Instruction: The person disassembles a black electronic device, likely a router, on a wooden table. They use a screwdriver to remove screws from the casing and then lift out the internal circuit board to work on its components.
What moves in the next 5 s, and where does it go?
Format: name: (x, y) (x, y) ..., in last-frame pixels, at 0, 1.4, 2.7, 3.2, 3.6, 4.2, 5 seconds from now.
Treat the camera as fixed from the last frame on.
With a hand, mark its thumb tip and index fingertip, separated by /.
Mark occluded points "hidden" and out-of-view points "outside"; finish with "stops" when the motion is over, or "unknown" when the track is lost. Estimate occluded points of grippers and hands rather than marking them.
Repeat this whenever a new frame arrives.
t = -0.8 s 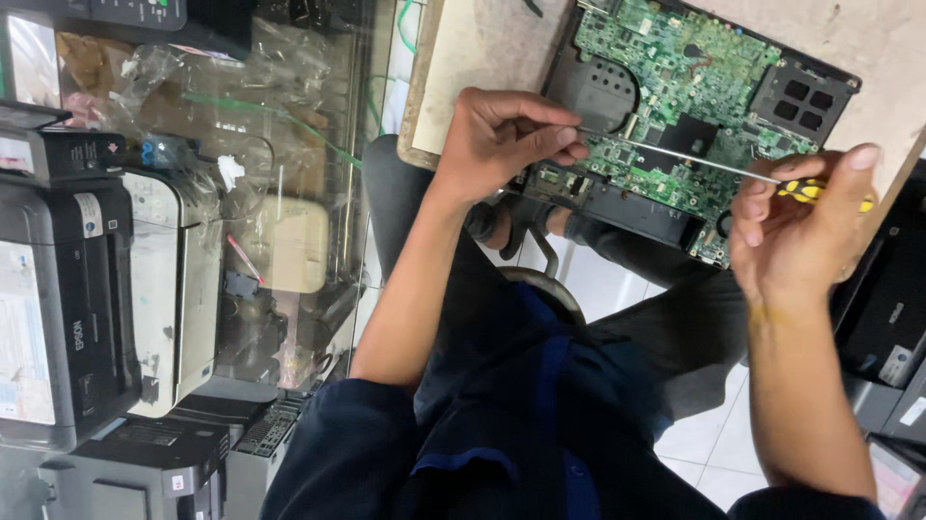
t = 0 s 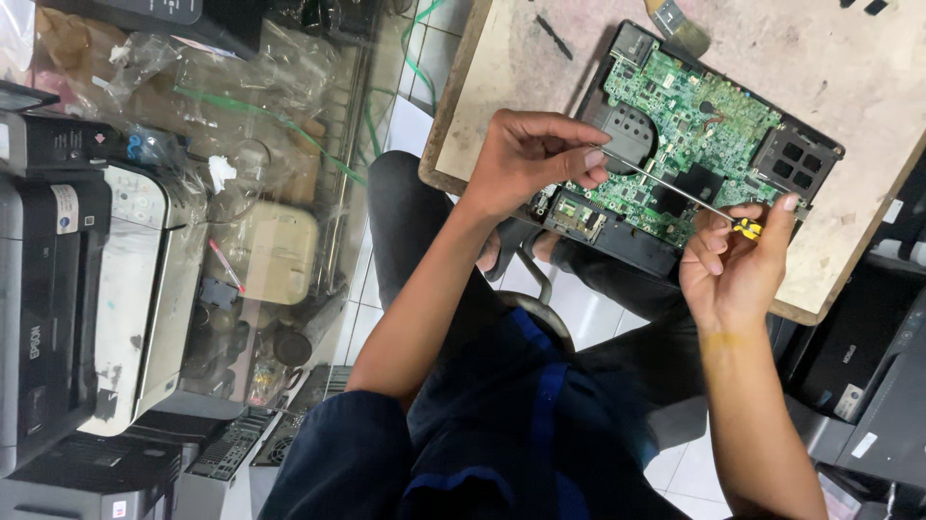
yellow-handled screwdriver: (702, 204) (685, 209) (754, 221) (752, 225) (750, 223) (749, 224) (755, 306)
left hand: (597, 162)/(606, 140) (531, 206)/(526, 177) (544, 191)/(512, 215) (524, 192)/(541, 184) (514, 202)/(533, 200) (528, 215)/(545, 187) (655, 304)/(655, 284)
right hand: (791, 200)/(748, 217) (707, 166)/(682, 209) (828, 199)/(788, 210) (824, 206)/(786, 219) (831, 185)/(778, 223) (833, 191)/(784, 220) (888, 334)/(811, 333)

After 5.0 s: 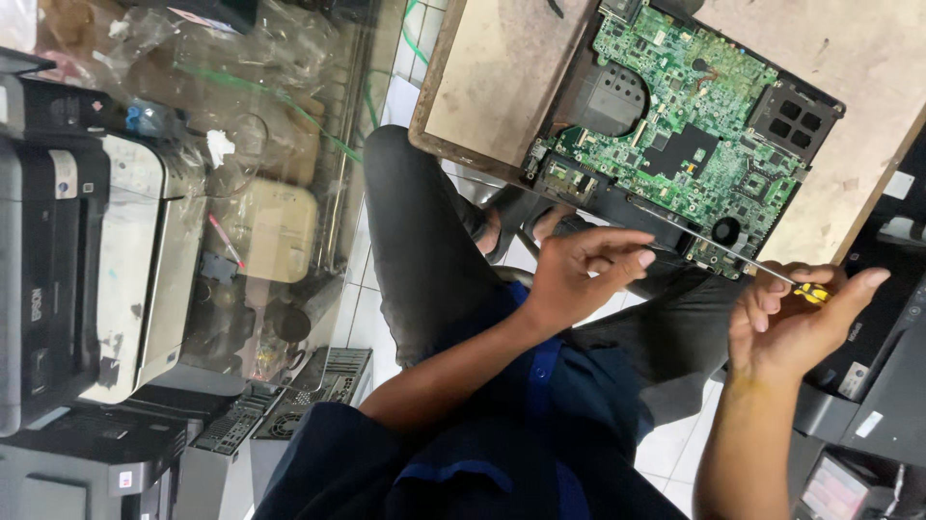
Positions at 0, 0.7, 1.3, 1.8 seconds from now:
yellow-handled screwdriver: (750, 261) (743, 274) (802, 279) (834, 289)
black laptop chassis with green circuit board: (680, 137) (678, 143) (699, 148) (699, 146)
left hand: (645, 256)/(646, 238) (569, 146)/(545, 95) (646, 172)/(612, 144) (656, 180)/(606, 158)
right hand: (884, 282)/(807, 287) (868, 300)/(800, 299) outside/(868, 301) (925, 305)/(893, 319)

